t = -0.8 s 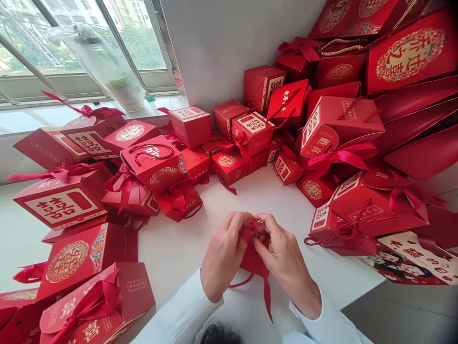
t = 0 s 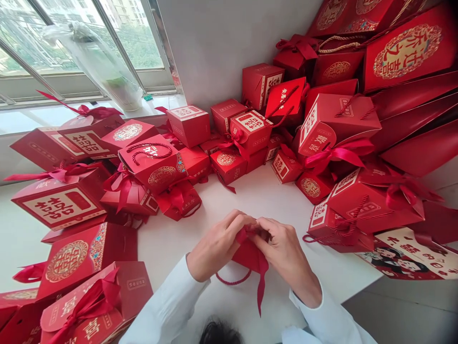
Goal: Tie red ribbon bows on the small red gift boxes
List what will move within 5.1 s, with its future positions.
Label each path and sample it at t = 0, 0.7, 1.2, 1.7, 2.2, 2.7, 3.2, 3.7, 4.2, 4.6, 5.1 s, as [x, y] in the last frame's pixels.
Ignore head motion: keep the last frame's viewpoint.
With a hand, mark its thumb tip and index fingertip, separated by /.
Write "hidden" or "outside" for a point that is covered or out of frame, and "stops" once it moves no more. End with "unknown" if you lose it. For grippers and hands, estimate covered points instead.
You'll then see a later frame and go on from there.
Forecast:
small red gift box with ribbon and cord handle: [249, 250] [246, 245] [246, 246] [245, 243] [232, 217] [228, 208] [229, 207] [230, 206] [230, 205] [229, 205] [226, 201]
left hand: [243, 230]/[257, 230] [237, 221]/[242, 213] [239, 227]/[242, 221] [239, 227]/[240, 212] [231, 199]/[223, 191] [225, 193]/[219, 185] [225, 194]/[221, 186] [220, 191]/[216, 184] [213, 198]/[215, 190] [218, 195]/[218, 189] [219, 192]/[217, 186]
right hand: [255, 232]/[250, 238] [255, 231]/[248, 235] [254, 232]/[250, 237] [251, 225]/[250, 232] [232, 198]/[234, 204] [227, 191]/[229, 195] [232, 190]/[232, 195] [238, 190]/[244, 199] [247, 195]/[253, 202] [239, 194]/[237, 184] [219, 211]/[218, 217]

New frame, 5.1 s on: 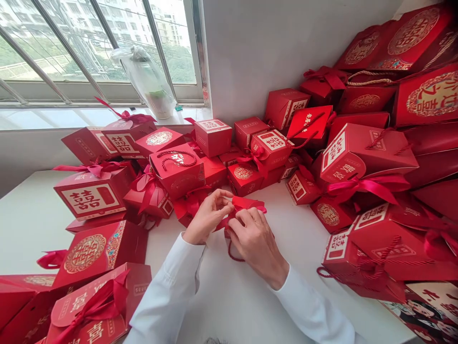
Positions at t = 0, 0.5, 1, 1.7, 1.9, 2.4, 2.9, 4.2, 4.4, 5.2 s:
left hand: [238, 206]/[235, 198] [238, 204]/[236, 200] [238, 199]/[235, 196] [239, 205]/[242, 198] [240, 205]/[243, 196] [249, 209]/[247, 198] [247, 210]/[246, 198] [244, 199]/[246, 195] [244, 199]/[245, 193] [253, 206]/[250, 209]
right hand: [235, 224]/[233, 231] [233, 231]/[227, 227] [243, 241]/[231, 241] [258, 208]/[260, 212] [259, 205]/[261, 206] [258, 211]/[256, 212] [256, 206]/[256, 206] [256, 199]/[266, 209] [255, 202]/[264, 210] [256, 198]/[263, 209]

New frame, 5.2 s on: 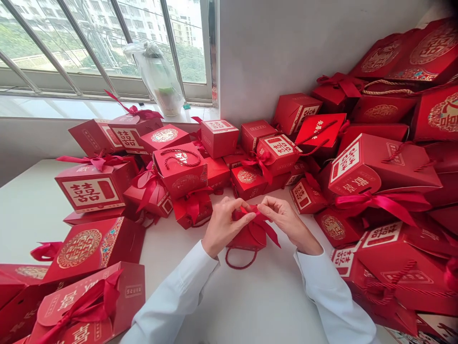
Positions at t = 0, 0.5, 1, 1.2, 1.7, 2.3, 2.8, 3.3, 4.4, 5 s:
left hand: [256, 213]/[252, 215] [250, 214]/[252, 216] [252, 212]/[252, 209] [246, 204]/[249, 202] [242, 201]/[243, 198] [241, 204]/[246, 200] [241, 204]/[248, 199] [237, 194]/[244, 194] [247, 205]/[245, 195] [245, 203]/[245, 197]
right hand: [259, 205]/[265, 216] [259, 204]/[266, 214] [261, 201]/[265, 211] [260, 202]/[261, 205] [247, 217]/[247, 218] [247, 219]/[247, 221] [248, 220]/[247, 219] [266, 210]/[262, 206] [261, 208]/[267, 217] [261, 208]/[268, 217]

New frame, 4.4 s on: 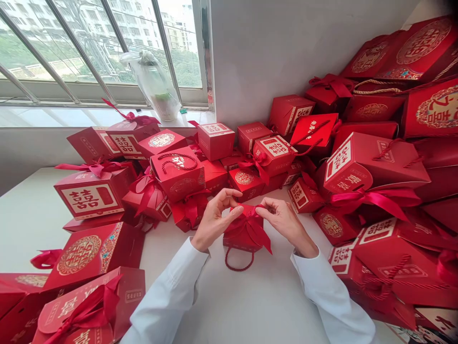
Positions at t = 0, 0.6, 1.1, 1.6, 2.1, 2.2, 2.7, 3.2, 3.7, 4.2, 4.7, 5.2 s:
left hand: [244, 206]/[243, 197] [242, 205]/[242, 198] [248, 216]/[249, 203] [243, 221]/[252, 208] [240, 214]/[241, 205] [240, 215]/[242, 209] [242, 207]/[240, 203] [241, 204]/[240, 202] [241, 203]/[240, 201] [241, 204]/[242, 204] [241, 210]/[241, 201] [230, 220]/[244, 200]
right hand: [258, 209]/[265, 218] [258, 209]/[266, 218] [258, 208]/[263, 217] [259, 209]/[265, 218] [258, 210]/[256, 211] [244, 226]/[239, 228] [230, 234]/[227, 245] [232, 234]/[226, 231] [236, 241]/[227, 249] [242, 237]/[238, 228] [258, 229]/[269, 244] [257, 237]/[266, 252]

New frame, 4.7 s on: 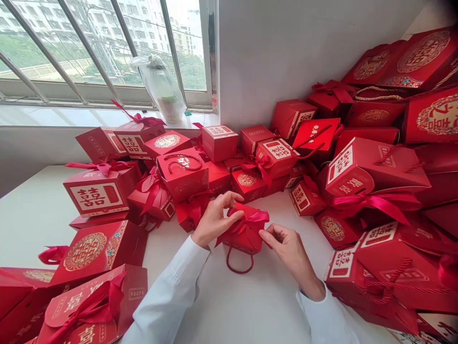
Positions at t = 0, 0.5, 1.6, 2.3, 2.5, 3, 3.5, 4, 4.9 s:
left hand: [244, 211]/[244, 202] [233, 220]/[247, 201] [238, 205]/[239, 206] [240, 208]/[238, 204] [238, 217]/[233, 216] [235, 232]/[226, 237] [250, 220]/[250, 221] [247, 220]/[248, 223] [228, 260]/[218, 255]
right hand: [260, 230]/[271, 245] [260, 238]/[268, 253] [250, 216]/[249, 211] [252, 216]/[255, 206] [254, 217]/[256, 205] [254, 219]/[253, 206] [257, 217]/[253, 206] [255, 216]/[254, 204] [273, 212]/[261, 210]

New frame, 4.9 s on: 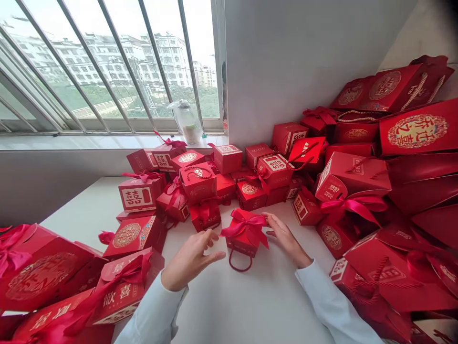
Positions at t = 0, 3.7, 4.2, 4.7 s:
red gift box with gold characters and satin bow: [352, 182] [352, 182] [347, 169] [251, 230]
left hand: [227, 248]/[221, 246] [329, 224]/[308, 189] [356, 189]/[320, 155] [250, 248]/[254, 204]

